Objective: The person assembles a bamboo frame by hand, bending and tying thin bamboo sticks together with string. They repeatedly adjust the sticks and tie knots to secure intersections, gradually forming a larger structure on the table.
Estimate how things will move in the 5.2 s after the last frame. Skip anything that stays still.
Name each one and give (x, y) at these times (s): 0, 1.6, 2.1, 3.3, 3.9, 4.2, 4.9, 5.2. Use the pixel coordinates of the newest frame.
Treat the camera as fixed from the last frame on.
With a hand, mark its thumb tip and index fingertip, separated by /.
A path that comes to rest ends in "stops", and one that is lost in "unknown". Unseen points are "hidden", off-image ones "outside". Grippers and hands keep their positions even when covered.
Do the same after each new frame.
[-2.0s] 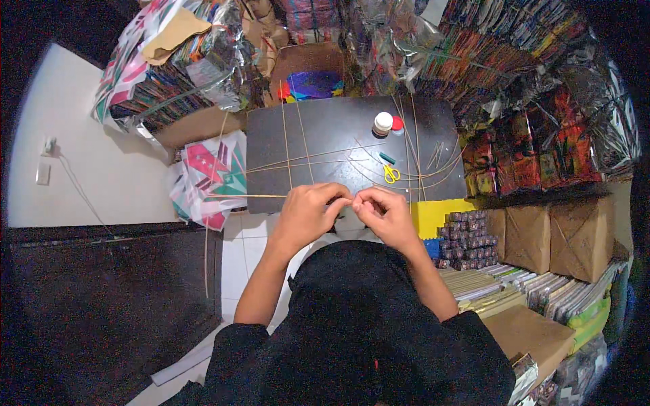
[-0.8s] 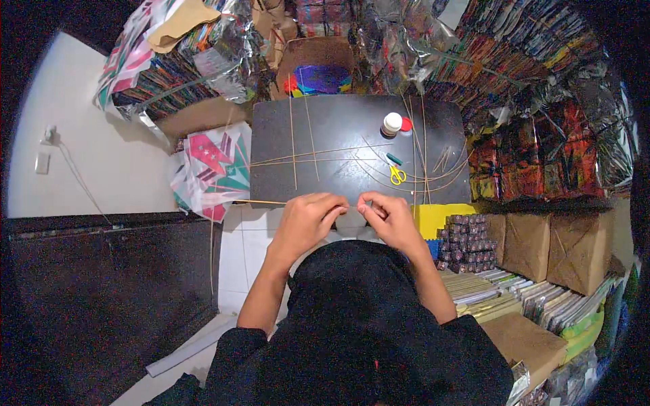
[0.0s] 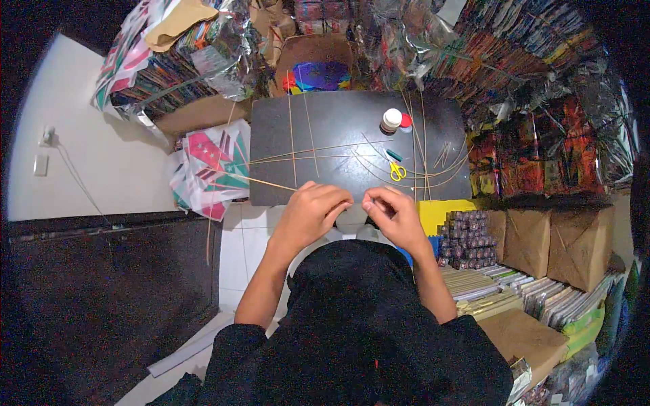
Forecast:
bamboo stick cross frame: (266, 183) (309, 181) (317, 149) (302, 138) (301, 135) (303, 134) (307, 123) (302, 116)
bamboo stick cross frame: (313, 157) (313, 157) (313, 157) (303, 166) (293, 184) (278, 195) (243, 228) (221, 239)
left hand: (347, 207)/(347, 200) (255, 187)/(261, 189) (242, 162)/(235, 158) (289, 181)/(288, 181) (273, 195)/(273, 194) (252, 207)/(254, 204) (219, 236)/(222, 234) (195, 246)/(197, 245)
right hand: (367, 204)/(367, 199) (407, 200)/(410, 202) (409, 194)/(411, 195) (371, 193)/(373, 193) (370, 193)/(372, 194) (369, 193)/(372, 194) (374, 198)/(376, 198) (378, 194)/(380, 194)

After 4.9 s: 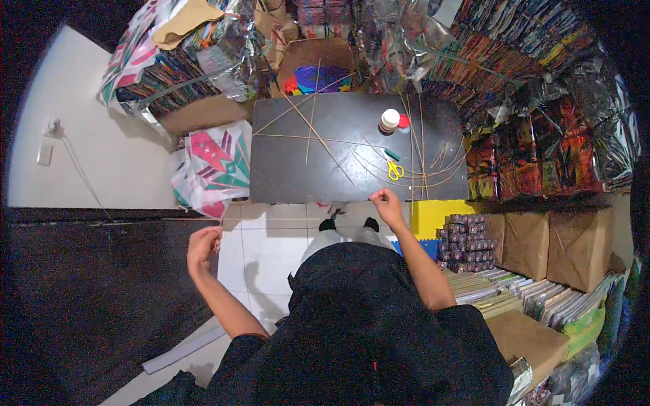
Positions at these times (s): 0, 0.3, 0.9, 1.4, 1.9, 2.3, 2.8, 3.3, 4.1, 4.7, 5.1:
bamboo stick cross frame: (308, 123) (302, 115) (322, 116) stops
bamboo stick cross frame: (242, 222) (219, 232) (248, 172) (278, 190) (276, 183) (268, 171) (278, 162) (250, 238) (257, 213) (263, 204) (259, 202)
left hand: (218, 231)/(221, 230) (194, 240)/(196, 240) (198, 228)/(197, 224) (219, 213)/(220, 207) (210, 200)/(206, 181) (211, 175)/(206, 144) (220, 169)/(207, 145) (352, 187)/(354, 174) (346, 189)/(348, 187) (369, 203)/(370, 174) (361, 197)/(361, 189)
right hand: (372, 197)/(374, 198) (376, 193)/(378, 194) (372, 183)/(373, 182) (380, 168)/(379, 164) (389, 164)/(387, 165) (400, 160)/(397, 160) (400, 163)/(396, 162) (370, 178)/(366, 176) (384, 187)/(383, 180) (373, 196)/(371, 189) (376, 193)/(375, 185)

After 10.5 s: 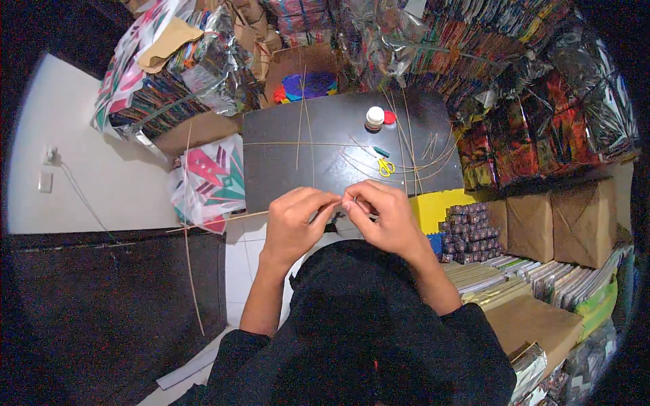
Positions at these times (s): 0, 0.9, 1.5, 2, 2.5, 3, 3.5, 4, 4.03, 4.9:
bamboo stick cross frame: (234, 218) (245, 221) (247, 233) (242, 237) (248, 246) (245, 242) (247, 242) (248, 240) (248, 240) (249, 248)
left hand: (335, 206)/(335, 199) (333, 202)/(332, 194) (335, 200)/(335, 191) (342, 202)/(343, 193) (345, 206)/(345, 193) (345, 212)/(348, 200) (344, 212)/(345, 202) (342, 209)/(339, 200) (342, 209)/(339, 201) (340, 207)/(339, 195)
right hand: (347, 204)/(350, 199) (350, 201)/(351, 200) (344, 199)/(341, 195) (351, 194)/(347, 195) (351, 200)/(350, 206) (350, 204)/(347, 211) (350, 205)/(350, 212) (350, 204)/(350, 210) (350, 204)/(350, 210) (342, 217)/(332, 206)

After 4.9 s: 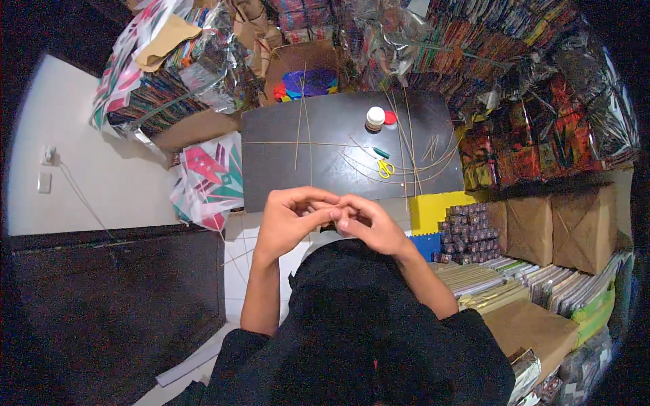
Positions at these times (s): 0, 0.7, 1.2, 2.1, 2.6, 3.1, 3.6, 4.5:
bamboo stick cross frame: (246, 253) (242, 236) (247, 238) (245, 235) (245, 234) (245, 233) (246, 235) (243, 229)
left hand: (337, 212)/(336, 200) (336, 206)/(335, 197) (329, 196)/(327, 192) (337, 206)/(335, 191) (339, 212)/(339, 201) (336, 211)/(337, 202) (332, 206)/(333, 199) (330, 212)/(331, 211)
right hand: (338, 222)/(329, 210) (353, 200)/(341, 174) (347, 199)/(346, 199) (345, 197)/(339, 201) (345, 203)/(345, 208) (344, 202)/(343, 208) (343, 204)/(340, 203) (346, 206)/(345, 202)

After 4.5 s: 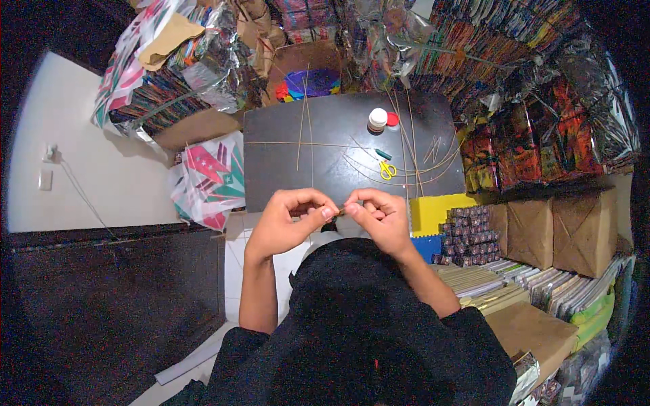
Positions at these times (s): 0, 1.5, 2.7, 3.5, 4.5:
bamboo stick cross frame: (245, 229) (252, 195) (251, 188) stops
left hand: (332, 213)/(333, 213) (313, 208)/(311, 202) (309, 203)/(307, 200) (311, 206)/(309, 203) (316, 215)/(311, 208)
right hand: (348, 208)/(347, 203) (325, 211)/(328, 183) (324, 207)/(325, 181) (329, 207)/(327, 185) (326, 208)/(329, 205)

